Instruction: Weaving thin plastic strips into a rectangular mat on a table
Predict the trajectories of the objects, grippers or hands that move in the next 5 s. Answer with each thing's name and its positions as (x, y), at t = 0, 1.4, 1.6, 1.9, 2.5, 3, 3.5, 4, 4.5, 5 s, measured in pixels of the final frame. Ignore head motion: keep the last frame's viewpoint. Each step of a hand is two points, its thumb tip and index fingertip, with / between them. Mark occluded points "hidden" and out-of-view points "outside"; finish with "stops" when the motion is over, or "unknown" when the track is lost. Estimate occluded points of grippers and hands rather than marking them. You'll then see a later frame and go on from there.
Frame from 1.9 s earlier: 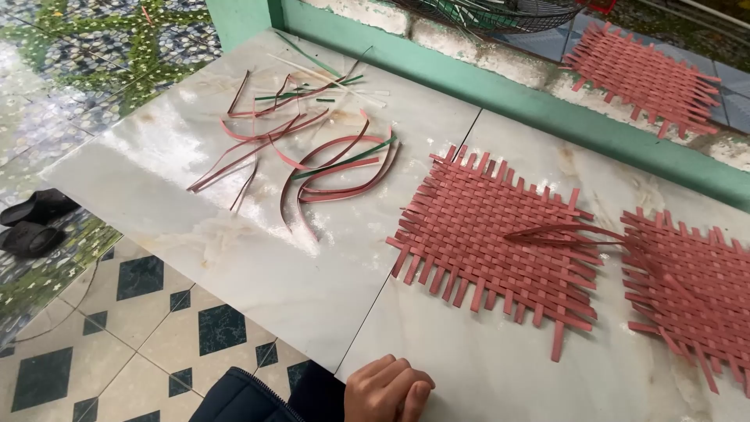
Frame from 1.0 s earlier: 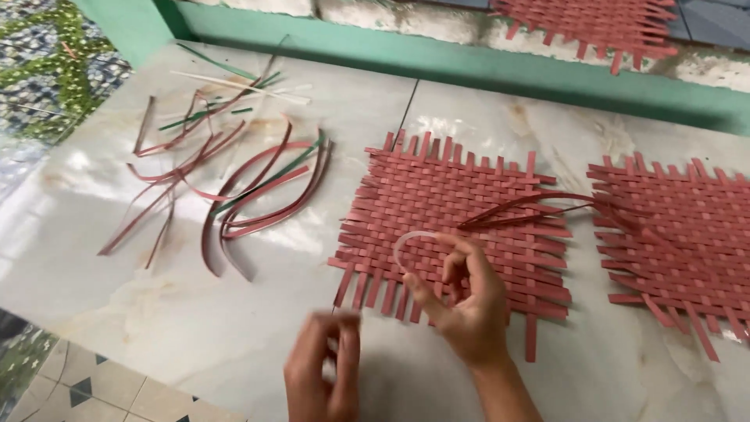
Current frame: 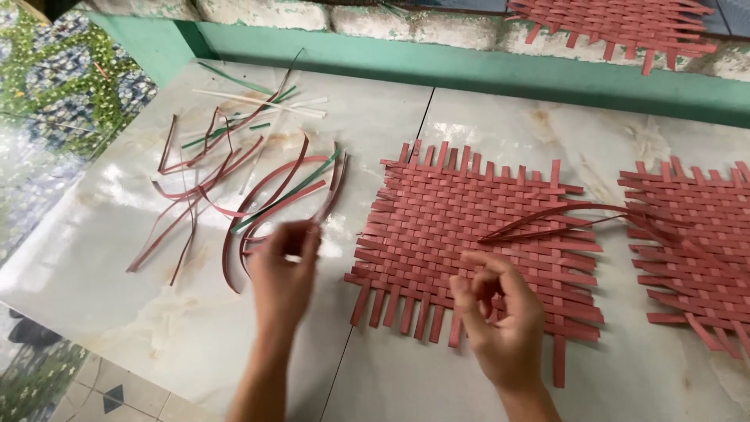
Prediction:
long red plastic strip folded into two tails: (553, 219) (553, 219) (553, 219) (553, 219) (564, 216) (498, 176) (511, 196) (494, 219) (521, 211) (482, 207)
right hand: (456, 283)/(461, 262) (483, 267)/(475, 261) (495, 266)/(485, 263) (491, 265)/(486, 254) (588, 219)/(564, 212) (546, 186)/(533, 200) (509, 197)/(498, 200) (525, 192)/(526, 192) (575, 193)/(576, 188) (535, 186)/(518, 195)

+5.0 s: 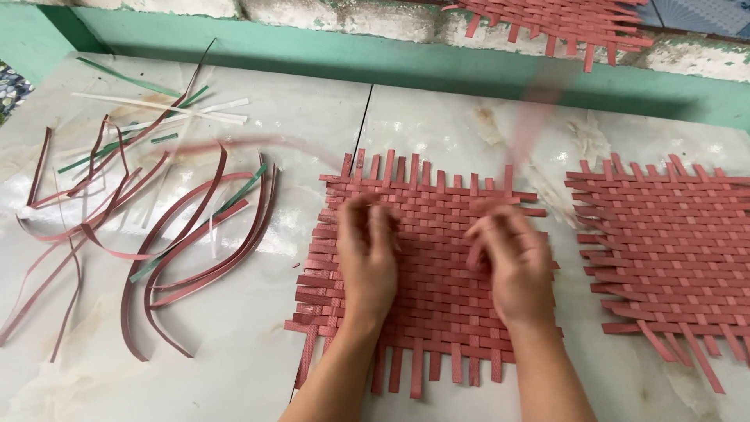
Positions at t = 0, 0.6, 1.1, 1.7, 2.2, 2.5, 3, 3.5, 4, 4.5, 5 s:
long red plastic strip folded into two tails: (434, 229) (482, 228) (411, 224) (471, 228) (456, 229) (448, 224) (433, 222) (458, 229) (465, 230) (479, 227) (502, 226)
left hand: (378, 212)/(382, 202) (437, 233)/(443, 225) (357, 202)/(369, 203) (430, 222)/(440, 218) (402, 207)/(412, 210) (394, 207)/(402, 203) (390, 204)/(402, 200) (430, 221)/(439, 213) (439, 226)/(448, 221) (450, 238)/(463, 232) (436, 229)/(448, 221)
right hand: (489, 214)/(471, 224) (517, 211)/(513, 205) (434, 239)/(428, 247) (514, 209)/(507, 206) (524, 210)/(515, 212) (503, 215)/(488, 227) (473, 219)/(458, 231) (505, 208)/(493, 221) (506, 209)/(492, 216) (534, 212)/(519, 214) (550, 214)/(534, 211)

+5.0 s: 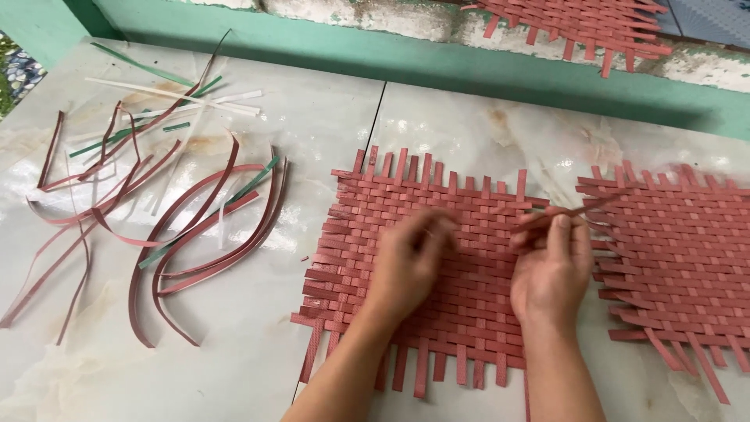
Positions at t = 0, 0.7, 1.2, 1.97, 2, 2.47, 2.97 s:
long red plastic strip folded into two tails: (516, 227) (449, 222) (481, 222) (443, 228) (437, 222) (443, 221) (471, 225)
left hand: (450, 227)/(462, 220) (411, 204)/(422, 200) (438, 218)/(450, 213) (408, 206)/(420, 206) (395, 202)/(408, 202) (415, 203)/(426, 203) (474, 237)/(467, 247)
right hand: (564, 217)/(549, 213) (452, 229)/(445, 233) (535, 210)/(517, 217) (480, 216)/(472, 228) (460, 220)/(456, 229) (479, 222)/(463, 232) (473, 229)/(464, 247)

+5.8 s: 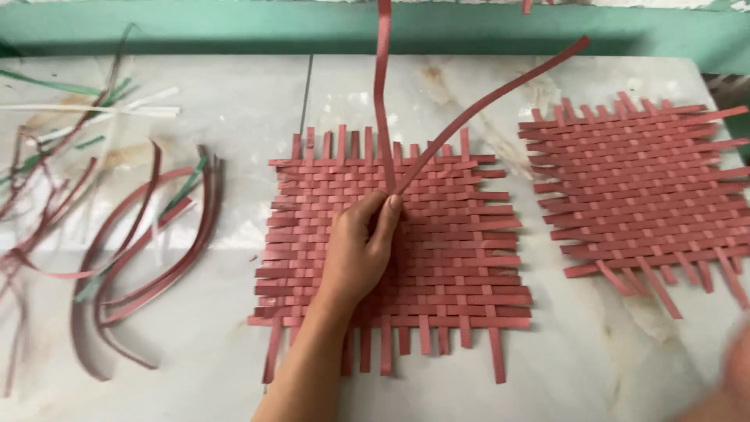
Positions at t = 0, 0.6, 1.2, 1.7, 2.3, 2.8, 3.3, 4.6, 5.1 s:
long red plastic strip folded into two tails: (394, 188) (357, 174) (387, 187) (384, 204) (385, 193) (392, 193) (407, 191) stops
left hand: (396, 198)/(397, 227) (352, 186)/(380, 206) (357, 187)/(378, 197) (360, 182)/(371, 188) (374, 190)/(372, 199) (374, 191)/(375, 195) (386, 195)/(386, 192) stops

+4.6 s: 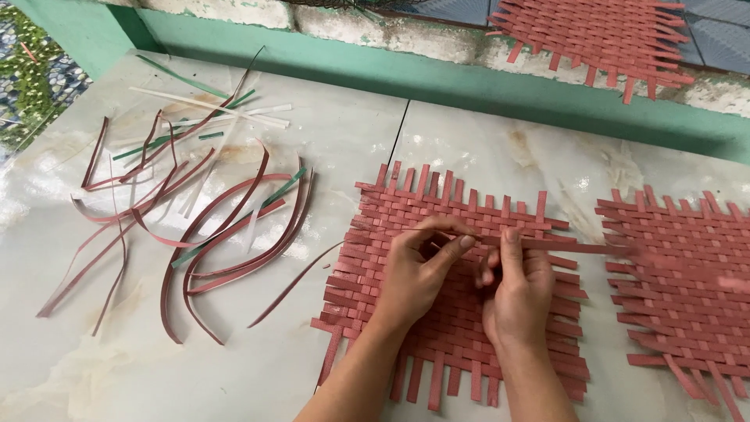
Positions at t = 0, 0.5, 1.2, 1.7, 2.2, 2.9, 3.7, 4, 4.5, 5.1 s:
left hand: (471, 240)/(473, 233) (475, 240)/(477, 235) (477, 237)/(475, 233) (477, 238)/(475, 234) (480, 238)/(480, 234) (475, 243)/(478, 236) (483, 252)/(487, 248) (479, 249)/(481, 241) stops
right hand: (510, 229)/(495, 260) (523, 229)/(502, 261) (518, 230)/(504, 255) (518, 228)/(497, 264) (517, 226)/(495, 270) (514, 233)/(502, 270) (513, 232)/(499, 279) stops

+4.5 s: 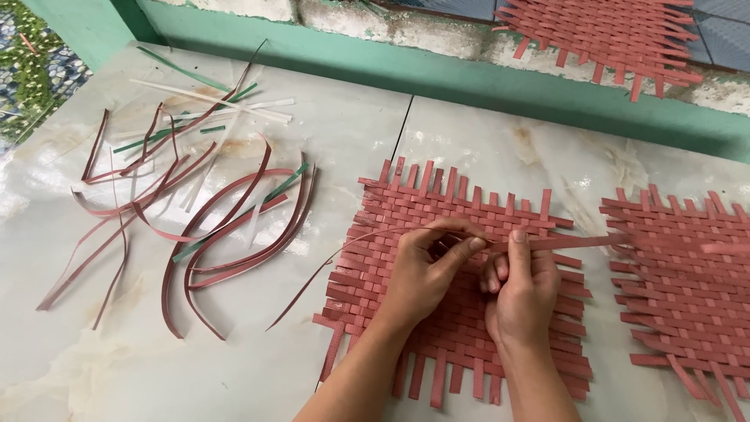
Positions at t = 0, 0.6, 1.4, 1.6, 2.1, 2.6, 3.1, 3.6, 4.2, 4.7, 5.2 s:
long red plastic strip folded into two tails: (497, 246) (499, 245) (497, 244) (497, 246) (497, 247) (498, 246) (482, 235) (479, 240) (475, 241) (474, 239) (474, 232)
left hand: (483, 244)/(484, 236) (483, 246)/(484, 238) (483, 246)/(484, 238) (479, 240)/(482, 234) (482, 244)/(482, 237) (484, 246)/(476, 246) (470, 231)/(472, 230) (464, 226)/(468, 236) (462, 226)/(464, 236) (464, 227)/(470, 241) (460, 224)/(470, 227)
right hand: (519, 230)/(506, 274) (520, 231)/(507, 274) (520, 229)/(505, 276) (518, 230)/(508, 275) (518, 231)/(507, 272) (519, 231)/(505, 271) (492, 235)/(483, 238) (496, 244)/(490, 242) (486, 245)/(481, 238) (482, 246)/(477, 237) (488, 238)/(472, 236)

